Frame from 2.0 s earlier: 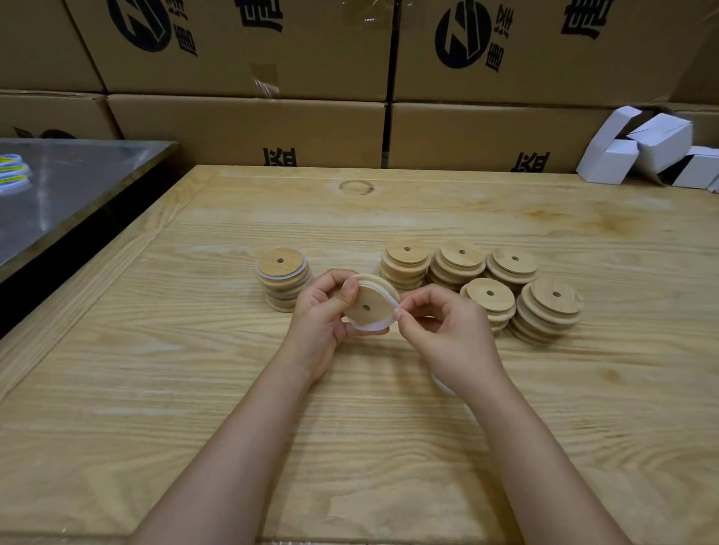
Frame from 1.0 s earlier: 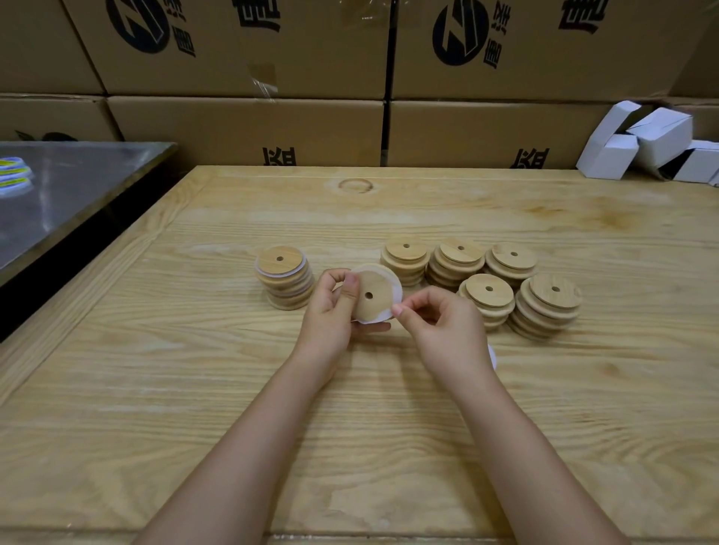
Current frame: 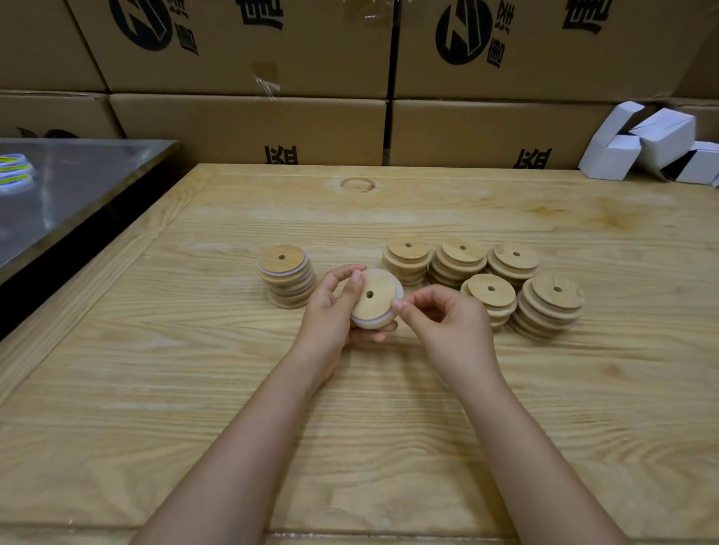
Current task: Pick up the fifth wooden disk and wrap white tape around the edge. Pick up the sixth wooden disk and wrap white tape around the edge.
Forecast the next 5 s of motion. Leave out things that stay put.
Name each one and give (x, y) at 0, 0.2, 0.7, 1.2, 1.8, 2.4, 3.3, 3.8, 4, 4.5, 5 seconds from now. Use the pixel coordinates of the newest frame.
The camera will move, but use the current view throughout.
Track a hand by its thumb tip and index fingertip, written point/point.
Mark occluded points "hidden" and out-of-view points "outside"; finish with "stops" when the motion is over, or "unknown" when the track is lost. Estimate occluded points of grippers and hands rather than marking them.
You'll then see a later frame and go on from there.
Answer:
wooden disk with center hole: (374, 298) (367, 300) (337, 299) (220, 287) (254, 302) (246, 303) stops
wooden disk with center hole: (491, 291) (491, 291) (491, 291) (491, 291) (491, 291) (484, 293) (389, 292) (384, 302) stops
white translucent ring: (376, 298) (369, 300) (337, 300) (221, 289) (258, 304) (246, 307) stops
left hand: (360, 272)/(368, 272) (358, 273)/(372, 275) (331, 277)/(340, 268) (192, 281)/(195, 267) (225, 294)/(233, 287) (328, 281)/(342, 277) (367, 273)/(392, 298) (376, 288)/(387, 295) (377, 287)/(387, 289) (381, 290)/(389, 290) (383, 295)/(389, 279)
right hand: (391, 300)/(397, 307) (390, 300)/(389, 293) (398, 298)/(393, 306) (407, 296)/(401, 310) (411, 296)/(407, 306) (472, 310)/(486, 293) (401, 320)/(396, 299) (453, 312)/(435, 304) (466, 331)/(441, 314) (465, 331)/(440, 313) (447, 317)/(434, 320)

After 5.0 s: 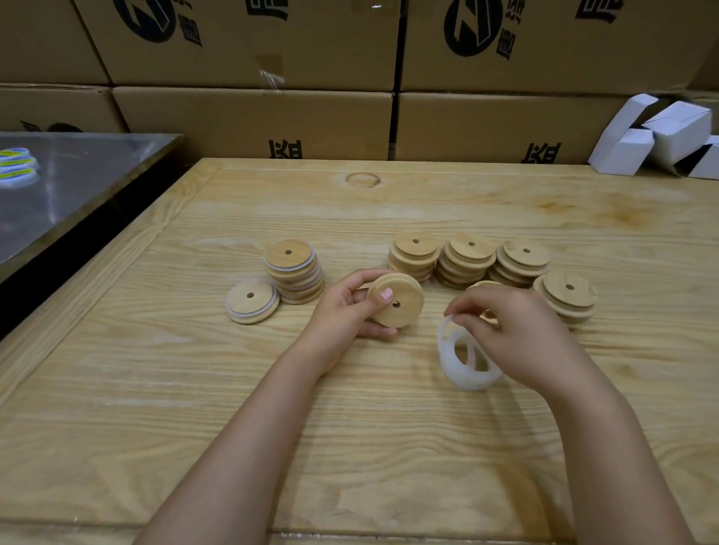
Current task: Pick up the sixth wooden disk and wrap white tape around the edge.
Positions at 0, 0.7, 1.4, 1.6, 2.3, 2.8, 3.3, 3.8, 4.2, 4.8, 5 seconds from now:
wooden disk with center hole: (395, 301) (407, 307) (412, 310) (411, 308) (407, 307) (400, 293) (392, 289) (396, 287) (403, 314) (394, 296) (394, 298)
white translucent ring: (456, 342) (409, 310) (411, 310) (411, 309) (407, 310) (398, 297) (393, 291) (396, 287) (402, 317) (394, 301) (393, 301)
left hand: (390, 292)/(396, 276) (395, 301)/(405, 279) (393, 292)/(391, 295) (393, 294)/(391, 296) (385, 291)/(380, 298) (384, 289)/(371, 289) (373, 282)/(361, 289) (380, 280)/(373, 259) (408, 302)/(407, 293) (393, 291)/(393, 279) (389, 290)/(389, 277)
right hand: (456, 315)/(443, 318) (420, 289)/(424, 290) (425, 286)/(428, 287) (424, 287)/(428, 287) (424, 290)/(426, 290) (421, 291)/(424, 290) (423, 289)/(421, 293) (421, 287)/(425, 288) (417, 299)/(418, 297) (415, 292)/(417, 294) (413, 293)/(414, 291)

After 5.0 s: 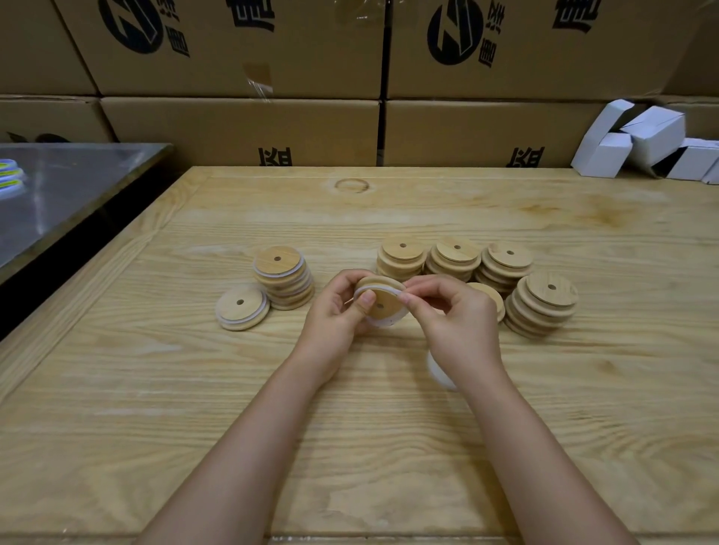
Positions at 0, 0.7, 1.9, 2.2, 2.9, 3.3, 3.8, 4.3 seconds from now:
wooden disk with center hole: (381, 301) (383, 302) (377, 301) (374, 297) (371, 301) (371, 305) (354, 298) (199, 286)
white translucent ring: (381, 305) (384, 305) (378, 305) (375, 301) (373, 302) (373, 305) (355, 300) (201, 289)
left hand: (377, 294)/(376, 281) (384, 302)/(386, 289) (377, 301)/(377, 288) (369, 291)/(370, 283) (366, 293)/(373, 284) (368, 290)/(380, 281) (347, 275)/(352, 270) (169, 280)/(175, 267)
right hand: (400, 296)/(400, 294) (407, 298)/(407, 298) (400, 302)/(404, 297) (398, 298)/(399, 303) (397, 300)/(402, 307) (398, 296)/(396, 298) (386, 304)/(384, 299) (396, 301)/(390, 308)

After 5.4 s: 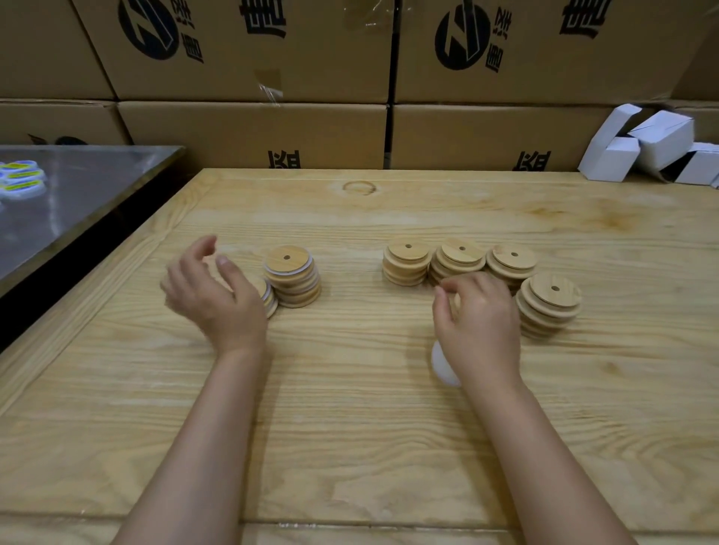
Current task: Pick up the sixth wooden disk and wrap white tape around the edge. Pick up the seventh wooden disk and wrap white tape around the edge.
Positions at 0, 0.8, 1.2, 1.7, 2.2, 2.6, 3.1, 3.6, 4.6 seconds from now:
wooden disk with center hole: hidden (470, 305) (454, 285) (387, 302) (378, 298) (381, 297) (397, 310) (398, 314) (392, 301)
white translucent ring: hidden hidden hidden hidden (459, 344) (439, 333) (398, 313) (397, 314) (392, 301)
left hand: (219, 261)/(210, 241) (376, 316)/(395, 315) (376, 299)/(390, 297) (382, 298)/(396, 292) (366, 291)/(381, 292) (363, 285)/(379, 277) (386, 291)/(390, 295) (390, 298)/(390, 297) (367, 288)/(365, 289)
right hand: (443, 290)/(446, 287) (451, 307)/(472, 298) (436, 289)/(459, 272) (440, 303)/(428, 290) (457, 324)/(445, 318) (437, 307)/(432, 308) (406, 293)/(409, 295) (409, 292)/(412, 292) (413, 289)/(416, 287)

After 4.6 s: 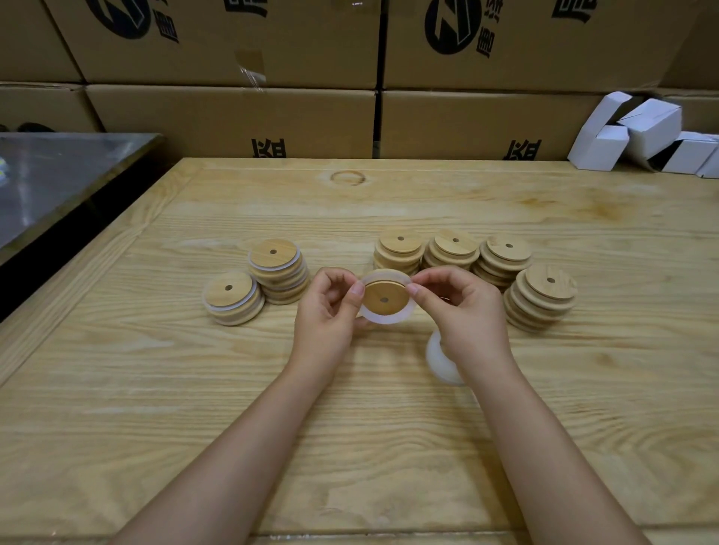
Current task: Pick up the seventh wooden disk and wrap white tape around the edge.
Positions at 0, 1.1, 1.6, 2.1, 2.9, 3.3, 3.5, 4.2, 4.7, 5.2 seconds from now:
wooden disk with center hole: (385, 297) (386, 302) (378, 304) (370, 296) (384, 312) (375, 299) (374, 297) (385, 299) (378, 295) (375, 293)
white translucent ring: (385, 297) (387, 306) (379, 307) (371, 297) (384, 315) (375, 302) (374, 301) (384, 302) (378, 297) (375, 296)
left hand: (359, 283)/(356, 284) (360, 288)/(358, 279) (366, 288)/(374, 280) (350, 278)/(359, 275) (385, 296)/(390, 285) (367, 290)/(375, 276) (363, 289)/(371, 275) (377, 292)/(373, 284) (369, 296)/(370, 275) (367, 294)/(368, 275)
right hand: (406, 284)/(410, 281) (408, 291)/(409, 290) (397, 290)/(401, 293) (392, 291)/(396, 296) (397, 292)/(397, 291) (396, 293)/(400, 296) (398, 290)/(400, 295) (402, 287)/(408, 287) (401, 290)/(400, 292) (398, 293)/(395, 294)

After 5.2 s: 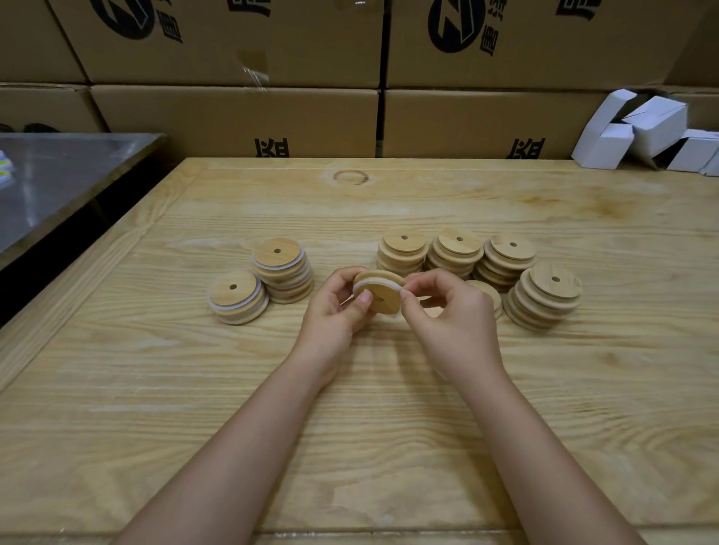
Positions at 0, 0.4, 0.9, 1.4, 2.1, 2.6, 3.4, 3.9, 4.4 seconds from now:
wooden disk with center hole: (380, 292) (390, 311) (379, 295) (378, 300) (359, 308) (357, 313) (353, 311) (351, 315) (345, 319)
white translucent ring: (380, 296) (388, 312) (379, 298) (378, 301) (360, 311) (356, 315) (351, 313) (349, 317) (344, 321)
left hand: (371, 293)/(372, 274) (382, 297)/(383, 285) (371, 289)/(372, 274) (371, 290)/(374, 277) (359, 284)/(374, 274) (362, 296)/(381, 290) (359, 298)/(378, 293) stops
right hand: (402, 292)/(400, 294) (399, 292)/(405, 290) (404, 294)/(404, 296) (398, 293)/(399, 298) (394, 299)/(386, 293) (393, 303)/(386, 304) (387, 304)/(382, 307) (384, 307)/(382, 313) (382, 303)/(375, 303)

